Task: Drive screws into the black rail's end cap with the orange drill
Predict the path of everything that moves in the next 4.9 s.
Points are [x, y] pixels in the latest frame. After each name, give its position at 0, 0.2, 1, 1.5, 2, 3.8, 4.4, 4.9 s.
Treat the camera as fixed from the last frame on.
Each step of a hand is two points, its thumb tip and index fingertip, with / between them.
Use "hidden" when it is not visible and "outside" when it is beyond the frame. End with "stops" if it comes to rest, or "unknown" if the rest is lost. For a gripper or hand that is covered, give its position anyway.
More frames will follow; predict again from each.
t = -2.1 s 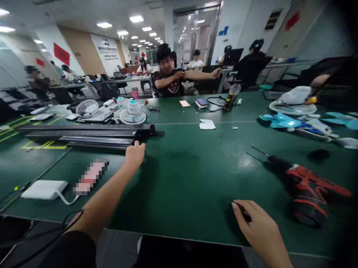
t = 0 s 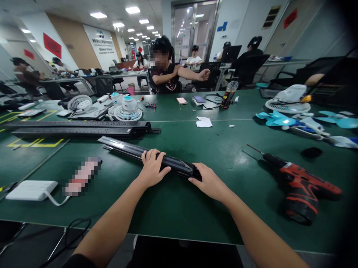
black metal rail: [147, 156] [148, 155] [149, 155] [149, 154] [151, 154] [141, 154] [139, 154] [137, 153]
orange cordless drill: [300, 178] [300, 178] [300, 178] [300, 178] [300, 178] [300, 178] [302, 178] [293, 167]
small black end cap: [197, 173] [198, 172] [200, 172] [203, 168] [202, 167] [180, 167] [178, 166] [177, 165]
left hand: [168, 166]/[165, 155] [165, 164]/[165, 154] [166, 160]/[164, 151] [166, 162]/[163, 150] [165, 158]/[162, 147] [161, 157]/[166, 158] [156, 155]/[162, 156] [150, 154]/[162, 155]
right hand: [190, 176]/[188, 169] [191, 177]/[190, 168] [194, 167]/[191, 166] [196, 175]/[194, 158] [197, 175]/[190, 158] [260, 175]/[266, 168] [292, 184]/[305, 190] [284, 181]/[283, 180]

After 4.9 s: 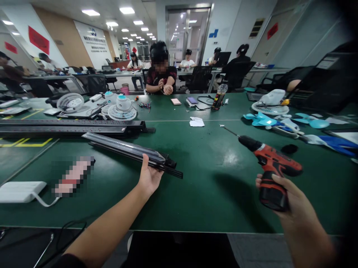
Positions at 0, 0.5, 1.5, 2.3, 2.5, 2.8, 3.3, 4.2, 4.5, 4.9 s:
black metal rail: [131, 151] [127, 149] [126, 146] stops
orange cordless drill: [272, 161] [240, 144] [234, 146] [222, 148] [222, 149] [223, 153] [219, 158] stops
small black end cap: [171, 162] [167, 161] [164, 152] [164, 153] [163, 153] [161, 152] [162, 151] stops
left hand: [144, 152]/[156, 153] [142, 151]/[153, 151] [144, 148]/[148, 149] [150, 156]/[147, 155] [148, 157]/[145, 156] [147, 154]/[143, 154] [150, 153]/[145, 155] [152, 154]/[146, 154] stops
right hand: [266, 173]/[265, 173] [225, 150]/[224, 149] [229, 150]/[216, 147] [227, 153]/[208, 150] [228, 153]/[206, 155] [227, 161]/[206, 163] [225, 169]/[204, 168] [221, 168]/[201, 170] [221, 167]/[202, 170] [224, 170]/[204, 169]

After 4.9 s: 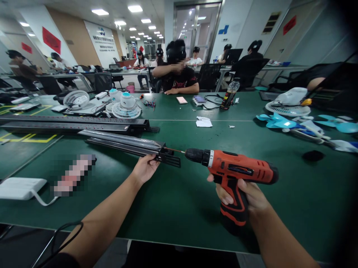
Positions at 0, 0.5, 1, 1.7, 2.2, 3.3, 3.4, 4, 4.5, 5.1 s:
orange cordless drill: [235, 167] [236, 170] [232, 173] [234, 176] [237, 178] stops
small black end cap: [168, 151] [168, 152] [167, 155] stops
left hand: [157, 155]/[152, 154] [157, 156]/[154, 154] [156, 158]/[157, 148] [154, 161]/[155, 153] [154, 159]/[155, 150] stops
right hand: [239, 180]/[214, 176] [240, 185]/[217, 169] [234, 188]/[212, 176] [233, 196]/[214, 172] [231, 200]/[217, 158] [227, 197]/[215, 177] [227, 198]/[215, 175] [226, 195]/[216, 176] [227, 202]/[212, 179] [222, 194]/[212, 180]

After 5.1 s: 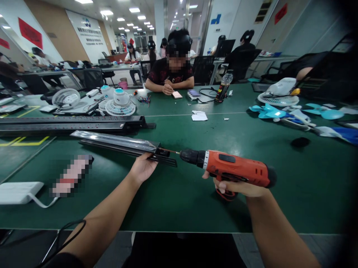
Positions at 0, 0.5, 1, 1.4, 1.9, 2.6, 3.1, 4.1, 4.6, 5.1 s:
orange cordless drill: [231, 167] [229, 159] [227, 160] [225, 162] [226, 161] [227, 162] [228, 163] [231, 166] stops
right hand: [217, 183]/[207, 171] [216, 175]/[207, 163] [216, 178]/[206, 164] [216, 179]/[205, 166] [220, 180]/[205, 166] [213, 177]/[204, 153] [214, 178]/[206, 152] [214, 180]/[209, 174] stops

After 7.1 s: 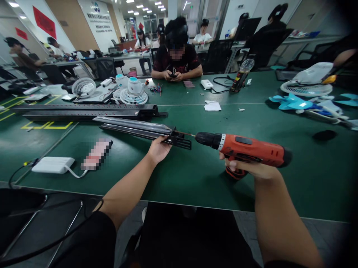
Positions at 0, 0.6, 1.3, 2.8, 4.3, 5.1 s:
orange cordless drill: [247, 149] [245, 149] [244, 150] [240, 152] stops
right hand: [226, 162]/[223, 156] [226, 160]/[223, 154] [225, 161]/[222, 154] [227, 167]/[218, 156] [224, 164]/[222, 159] [226, 166]/[220, 138]

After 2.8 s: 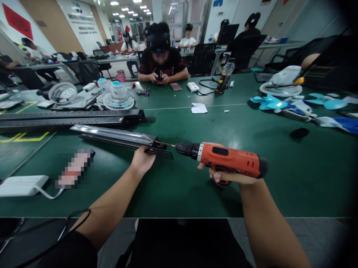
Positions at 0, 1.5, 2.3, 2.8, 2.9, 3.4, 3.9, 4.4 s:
right hand: [212, 175]/[203, 163] [209, 172]/[207, 166] [211, 175]/[204, 145] [211, 173]/[206, 160] stops

